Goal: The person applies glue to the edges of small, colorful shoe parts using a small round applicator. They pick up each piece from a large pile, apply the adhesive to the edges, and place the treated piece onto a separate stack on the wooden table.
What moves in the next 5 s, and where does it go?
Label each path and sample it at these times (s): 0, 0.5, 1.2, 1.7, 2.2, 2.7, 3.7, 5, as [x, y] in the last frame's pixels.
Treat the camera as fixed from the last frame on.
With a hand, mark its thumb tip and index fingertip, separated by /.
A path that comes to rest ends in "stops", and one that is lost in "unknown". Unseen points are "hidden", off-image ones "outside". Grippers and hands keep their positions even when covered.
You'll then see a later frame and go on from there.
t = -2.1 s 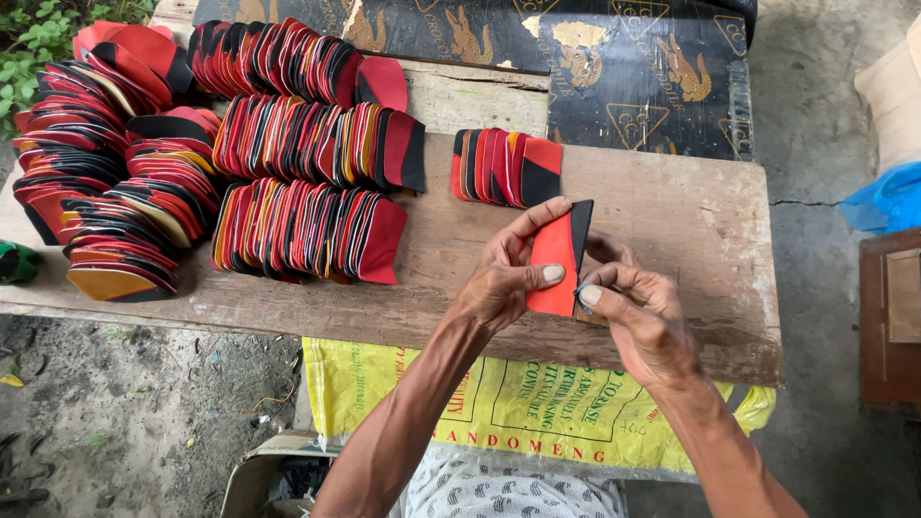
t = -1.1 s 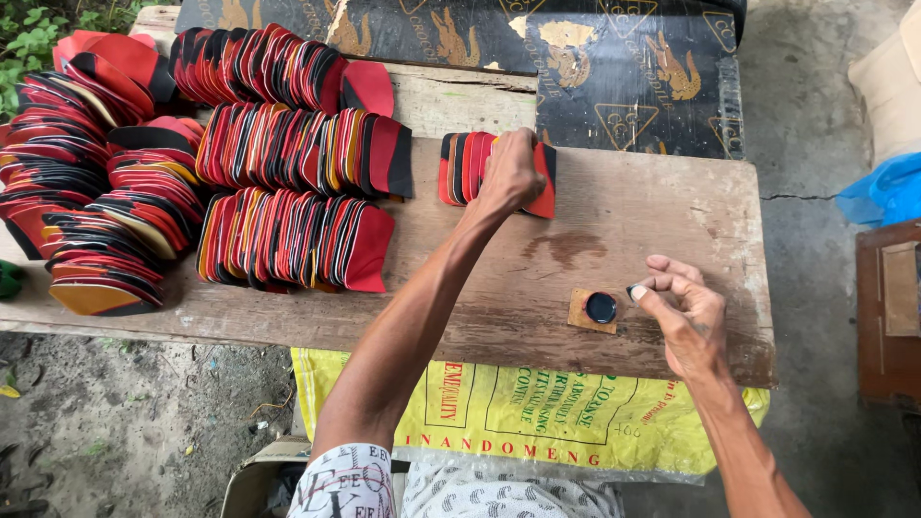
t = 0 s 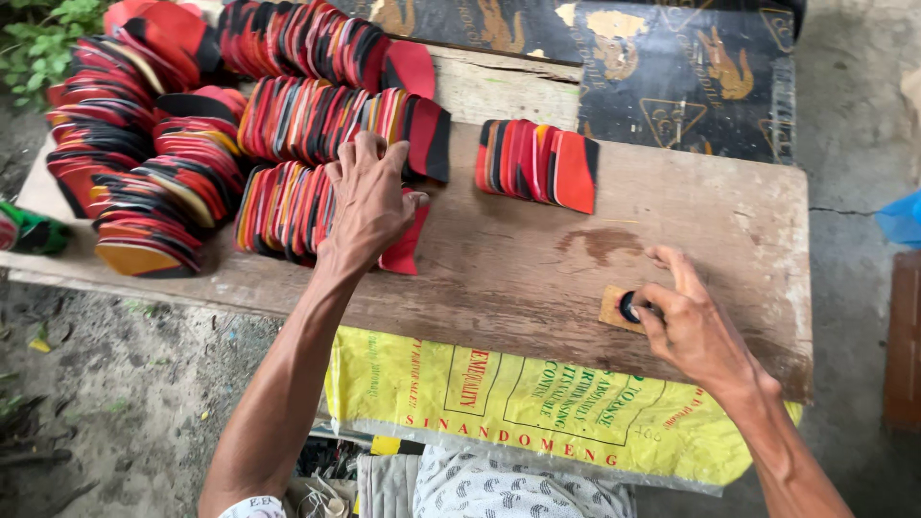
red shoe piece: [406, 242] [406, 242] [422, 210] [469, 254] [465, 255] [539, 260] [612, 262] [615, 276]
small dark glue applicator: [633, 308] [632, 311] [634, 311] [631, 306] [634, 305] [642, 305] [632, 272] [659, 245]
small stack of shoe pieces: hidden hidden hidden [440, 290] [446, 287] [453, 256] stops
left hand: [417, 200]/[402, 151] [388, 234]/[392, 169] [408, 199]/[415, 171] [469, 233]/[471, 196] [469, 237]/[473, 210] [547, 267]/[542, 240] [600, 294]/[621, 222] [602, 315]/[628, 240]
right hand: [640, 313]/[640, 304] [638, 316]/[636, 300] [642, 317]/[639, 303] [638, 317]/[639, 306] [644, 313]/[644, 300] [647, 314]/[651, 299] [647, 272]/[641, 267] [674, 240]/[672, 240]

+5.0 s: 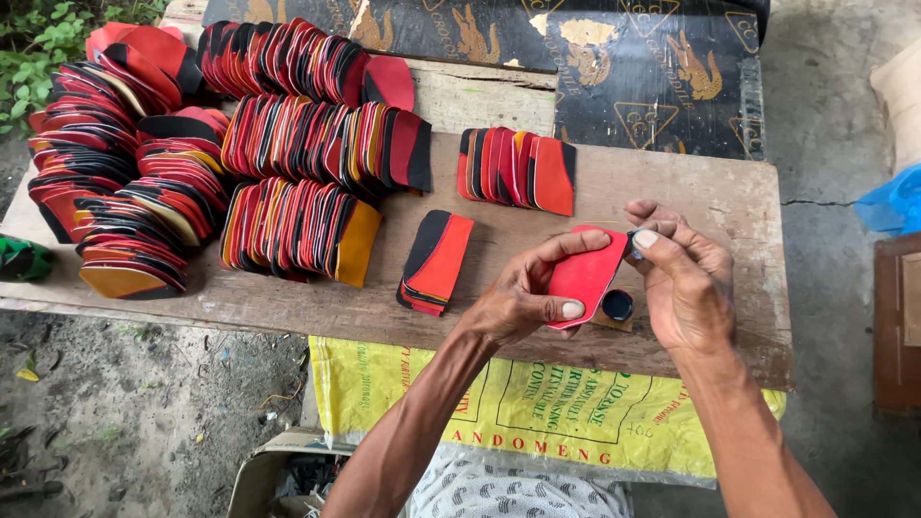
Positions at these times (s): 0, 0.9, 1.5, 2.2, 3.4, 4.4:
red shoe piece: [584, 275] [574, 260] [575, 256] [557, 237] [546, 245] [568, 245]
small dark glue applicator: [633, 245] [602, 280] [603, 278] [579, 307] [618, 308] [593, 295]
left hand: [580, 315]/[603, 241] [573, 307]/[590, 211] [576, 304]/[591, 203] [558, 282]/[564, 186] [548, 290]/[557, 199] [570, 294]/[580, 195]
right hand: [647, 239]/[645, 239] [610, 280]/[606, 277] [612, 279]/[604, 279] [587, 318]/[583, 316] [636, 312]/[627, 302] [604, 297]/[599, 297]

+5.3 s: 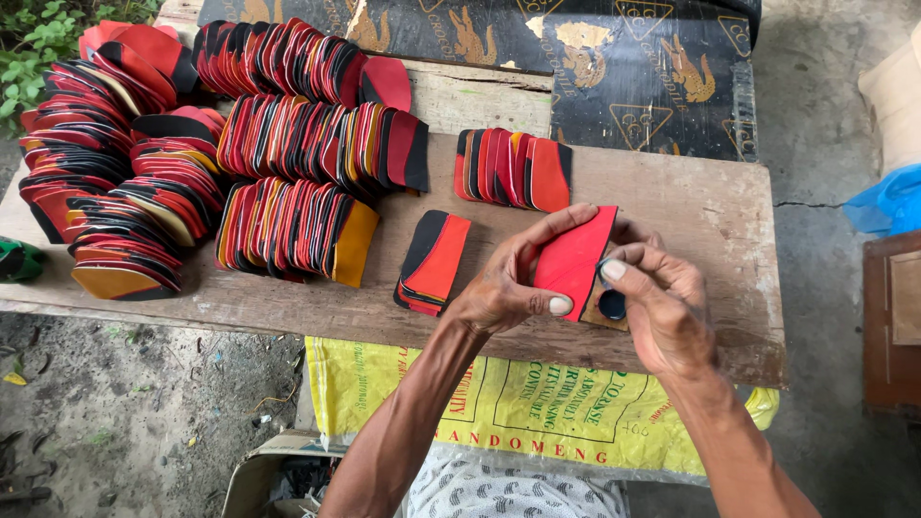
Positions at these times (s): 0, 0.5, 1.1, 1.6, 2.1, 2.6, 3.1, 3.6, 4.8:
red shoe piece: [573, 262] [574, 276] [573, 277] [569, 273] [560, 289] [555, 265] [558, 267] [560, 280] [552, 266]
small dark glue applicator: [604, 272] [626, 237] [623, 242] [603, 259] [610, 237] [590, 266] [590, 263] [606, 243] [634, 296]
left hand: [564, 312]/[588, 214] [564, 327]/[594, 222] [556, 326]/[594, 227] [551, 320]/[586, 222] [542, 338]/[577, 241] [551, 312]/[567, 217] [554, 314]/[572, 218] [549, 330]/[578, 230] [545, 310]/[566, 219]
right hand: [614, 273]/[610, 269] [639, 237]/[635, 234] [635, 240]/[631, 239] [614, 262]/[610, 259] [616, 241]/[617, 239] [601, 266]/[588, 263] [598, 263]/[591, 267] [616, 243]/[609, 237] [637, 301]/[633, 282]

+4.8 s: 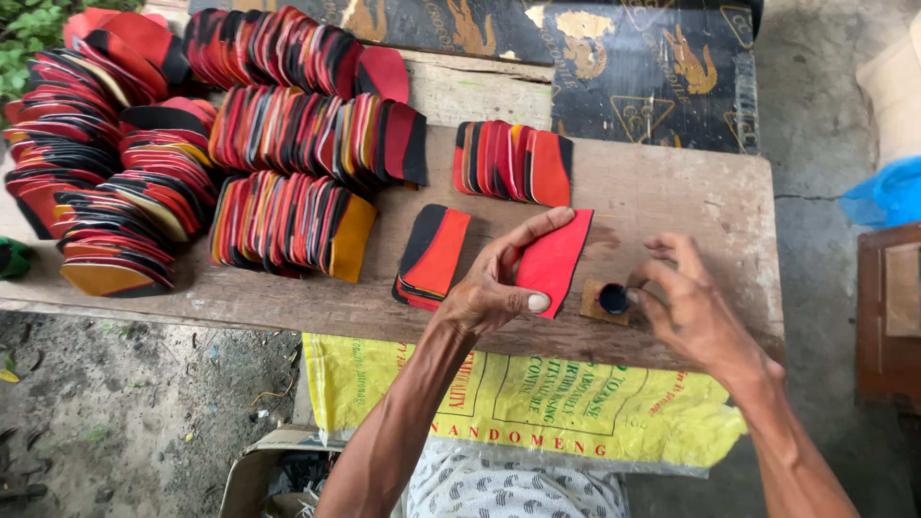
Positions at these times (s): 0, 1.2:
red shoe piece: [553, 262] [572, 270]
small dark glue applicator: [633, 292] [609, 272]
left hand: [545, 307]/[566, 214] [559, 320]/[587, 221]
right hand: [636, 296]/[633, 278] [619, 275]/[614, 274]

